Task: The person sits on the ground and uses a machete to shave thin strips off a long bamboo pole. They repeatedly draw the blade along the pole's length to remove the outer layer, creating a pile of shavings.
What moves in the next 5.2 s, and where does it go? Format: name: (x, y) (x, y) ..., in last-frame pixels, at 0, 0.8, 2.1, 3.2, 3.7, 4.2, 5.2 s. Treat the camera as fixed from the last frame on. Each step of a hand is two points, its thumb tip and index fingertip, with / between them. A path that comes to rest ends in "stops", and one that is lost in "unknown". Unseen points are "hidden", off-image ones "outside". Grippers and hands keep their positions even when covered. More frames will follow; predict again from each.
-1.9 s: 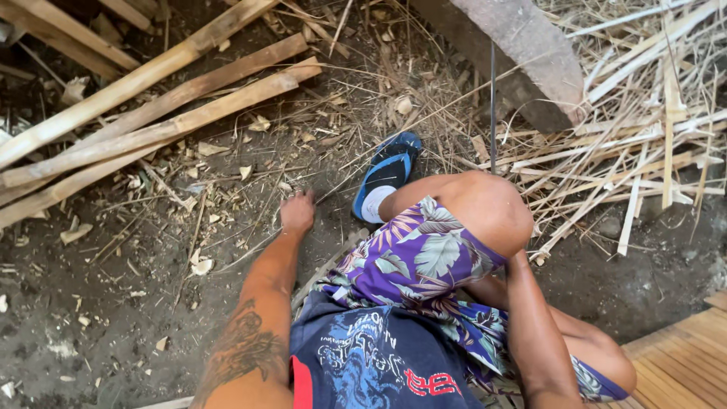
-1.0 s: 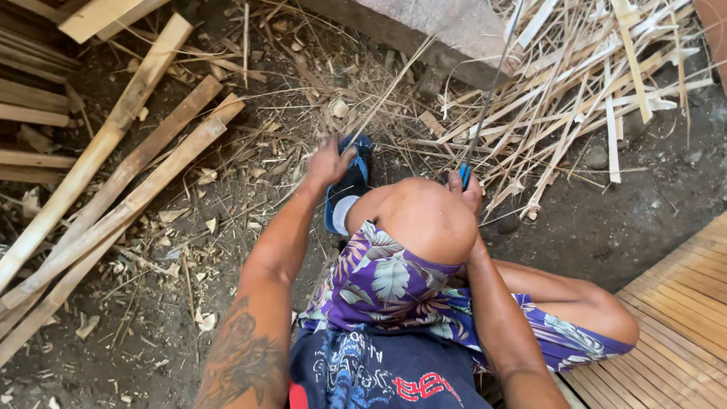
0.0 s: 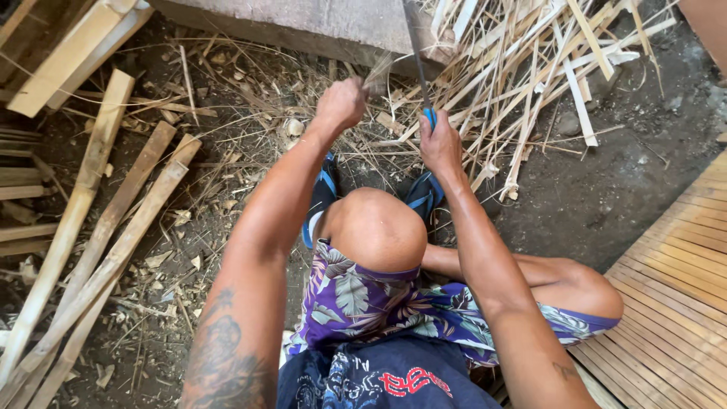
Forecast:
machete with blue handle: (419, 66) (369, 75) (317, 33) (370, 79) (279, 142) (281, 124) (322, 46)
long split bamboo slat: (73, 55) (73, 55) (129, 3) (324, 40) (329, 53) (319, 53) (326, 65)
bunch of thin bamboo slivers: (377, 75) (351, 95) hidden hidden hidden hidden hidden
left hand: (364, 88)/(359, 99) (334, 90)/(345, 73) (68, 72)/(66, 72) (263, 170)/(266, 161) (285, 173)/(266, 163) (277, 181)/(260, 172) (273, 191)/(255, 179)
right hand: (423, 115)/(431, 120) (372, 145)/(384, 140) (315, 113)/(321, 108) (372, 161)/(383, 149) (339, 163)/(355, 148) (347, 125)/(371, 108) (365, 105)/(391, 99)

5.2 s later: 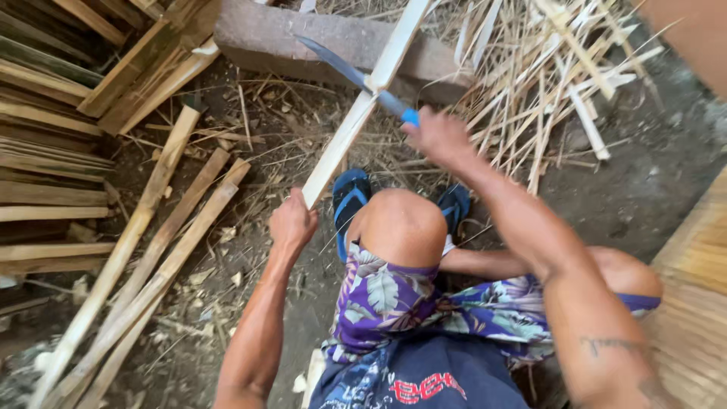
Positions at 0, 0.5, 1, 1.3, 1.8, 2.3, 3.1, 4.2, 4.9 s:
machete with blue handle: (366, 84) (371, 91) (388, 64) (337, 101) (320, 124) (347, 79) (406, 64) (326, 175) (324, 157)
long split bamboo slat: (368, 100) (357, 110) (331, 137) (334, 147) (322, 176) (310, 189) (306, 195) stops
left hand: (313, 211)/(298, 200) (324, 209)/(298, 193) (290, 245)/(259, 226) (335, 171)/(312, 159) (322, 201)/(303, 198) (309, 230)/(294, 223) (275, 274)/(254, 254) (299, 235)/(285, 225) (287, 243)/(275, 238)
right hand: (402, 134)/(424, 129) (394, 132)/(413, 133) (414, 110)/(430, 108) (379, 144)/(395, 138) (375, 158)/(391, 147) (389, 135)/(406, 119) (427, 106)/(445, 104) (395, 167)/(412, 155) (392, 170)/(408, 161)

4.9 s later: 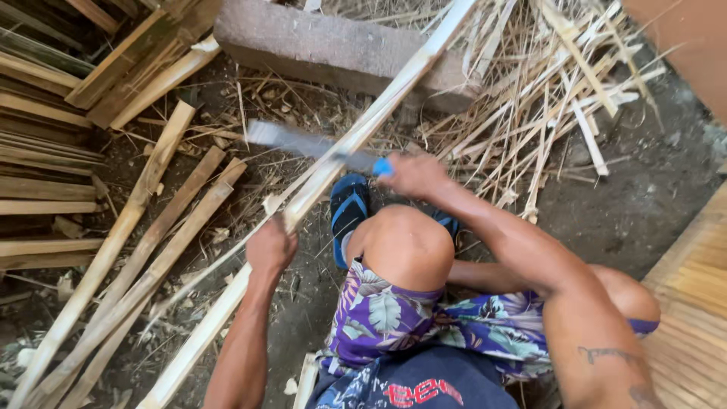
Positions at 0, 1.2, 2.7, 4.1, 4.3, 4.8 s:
machete with blue handle: (327, 150) (362, 137) (331, 136) (516, 118) (530, 118) (459, 107)
long split bamboo slat: (309, 193) (330, 180) (311, 192) (274, 197) stops
left hand: (287, 236)/(274, 230) (349, 172)/(339, 165) (270, 260)/(259, 253) (352, 168)/(356, 151) (373, 157)/(378, 139) (379, 158)/(378, 147)
right hand: (396, 166)/(413, 158) (419, 141)/(442, 130) (403, 151)/(421, 142) (494, 150)/(474, 158) (498, 177)/(488, 167) (451, 162)/(442, 170)

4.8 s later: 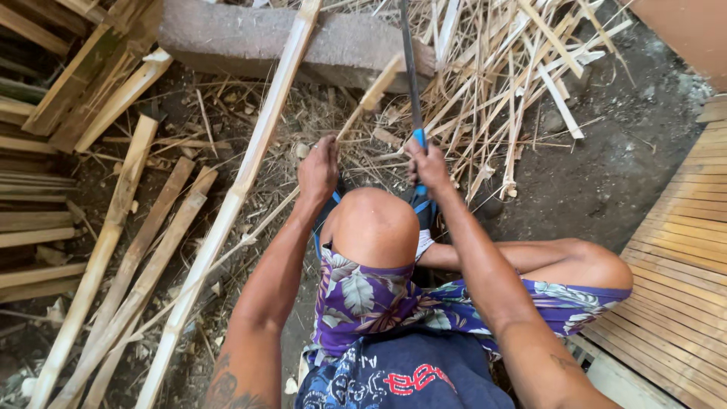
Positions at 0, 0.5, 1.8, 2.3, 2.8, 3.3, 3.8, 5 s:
machete with blue handle: (412, 85) (482, 57) (410, 92) (397, 113) (444, 54) (396, 89) (399, 98) (400, 91)
long split bamboo slat: (236, 195) (236, 195) (236, 195) (236, 195) (236, 194) (319, 136) (300, 180) (252, 151)
thin shaved bamboo strip: (286, 201) (320, 201) (234, 134) hidden hidden hidden hidden hidden
left hand: (339, 147)/(337, 136) (261, 231)/(258, 221) (336, 136)/(331, 141) (362, 102)/(359, 69) (221, 264)/(198, 243) (309, 128)/(279, 87) (255, 294)/(235, 274) (237, 215)/(206, 184)
right hand: (413, 142)/(407, 151) (450, 82)/(450, 90) (422, 144)/(410, 160) (404, 164)/(396, 176) (427, 92)/(425, 96) (393, 142)/(392, 134) (390, 147)/(386, 143) (393, 151)/(387, 150)

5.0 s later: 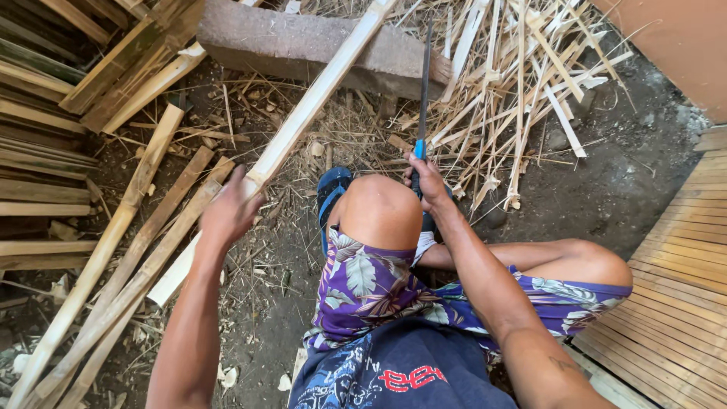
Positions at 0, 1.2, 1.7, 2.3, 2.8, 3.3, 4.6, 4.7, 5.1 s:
machete with blue handle: (424, 102) (321, 145) (321, 151) (333, 121) (355, 90) (355, 90) (421, 56) stops
long split bamboo slat: (290, 134) (383, 97) (379, 97) (374, 100) (366, 108) (356, 118) (311, 188) (304, 180) (294, 176)
left hand: (263, 197)/(238, 166) (340, 183)/(319, 173) (335, 186)/(316, 177) (327, 196)/(305, 188) (311, 205)/(290, 197) (329, 189)/(305, 180) (272, 250)/(256, 246) (290, 228)/(265, 220) (359, 139)/(339, 123)
right hand: (412, 157)/(406, 156) (380, 169)/(395, 160) (389, 146)/(410, 138) (393, 137)/(407, 135) (383, 138)/(395, 138) (381, 130)/(396, 135) (436, 92)/(451, 87) (438, 94)/(458, 89) (426, 98)/(440, 107)

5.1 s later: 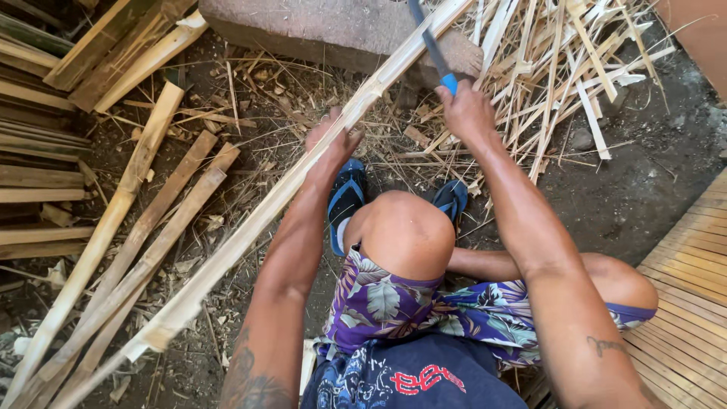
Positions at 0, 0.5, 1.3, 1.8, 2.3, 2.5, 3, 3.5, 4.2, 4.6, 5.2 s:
machete with blue handle: (429, 41) (364, 90) (305, 151) (431, 49) (418, 61) (360, 102) (405, 69) (408, 60) (478, 78) (477, 97) (446, 103)
long split bamboo slat: (289, 184) (307, 191) (294, 194) (290, 199) (287, 198) (307, 197) (317, 210) (307, 199) (273, 190) (261, 199) (261, 199)
left hand: (358, 136)/(336, 116) (292, 223)/(280, 214) (257, 254)/(244, 251) (320, 216)/(320, 204) (352, 149)/(335, 134) (329, 185)/(314, 176) (276, 267)/(257, 257) (260, 269)/(241, 261) (260, 224)/(253, 209) (332, 166)/(335, 146) (356, 152)/(362, 136)
right hand: (436, 93)/(451, 101) (398, 137)/(415, 134) (387, 163)/(401, 153) (454, 95)/(475, 93) (430, 115)/(446, 120) (411, 134)/(431, 125) (431, 111)/(448, 114) (421, 114)/(441, 113) (457, 126)/(450, 137) (464, 146)/(449, 148) (450, 158)/(443, 170)

